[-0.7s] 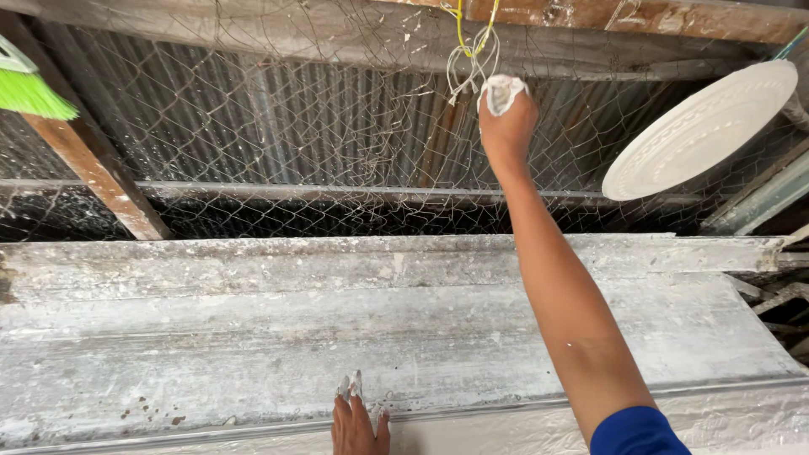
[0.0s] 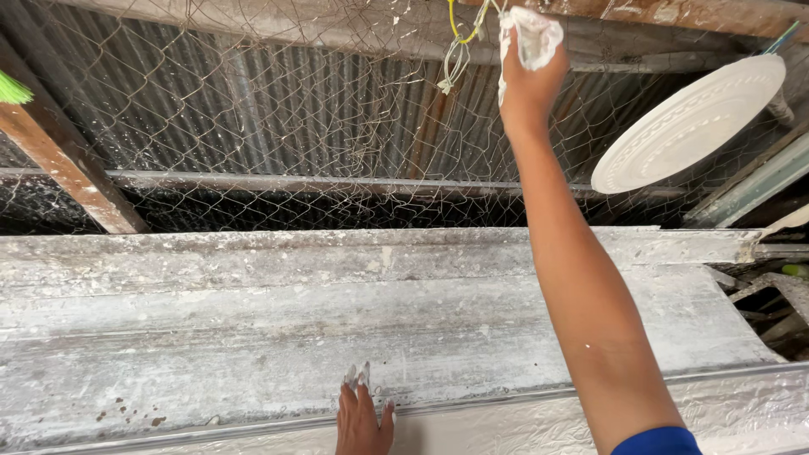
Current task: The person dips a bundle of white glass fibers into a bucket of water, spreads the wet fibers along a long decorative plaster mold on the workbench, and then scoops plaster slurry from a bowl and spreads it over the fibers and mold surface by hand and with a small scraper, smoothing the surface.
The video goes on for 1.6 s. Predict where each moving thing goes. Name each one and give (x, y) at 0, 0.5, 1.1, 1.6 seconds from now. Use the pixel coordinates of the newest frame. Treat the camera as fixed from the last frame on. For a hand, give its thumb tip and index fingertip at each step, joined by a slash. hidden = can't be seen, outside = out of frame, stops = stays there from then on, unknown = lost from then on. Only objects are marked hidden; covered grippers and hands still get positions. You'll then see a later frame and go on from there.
small whitish wire loop: (498, 10) (427, 205) (348, 366) (388, 390)
left hand: (388, 404)/(359, 370) (398, 356)/(372, 333) (344, 380)/(346, 381) (386, 406)/(370, 397)
right hand: (511, 35)/(539, 26) (448, 241)/(460, 226) (466, 375)/(475, 356) (494, 39)/(513, 35)

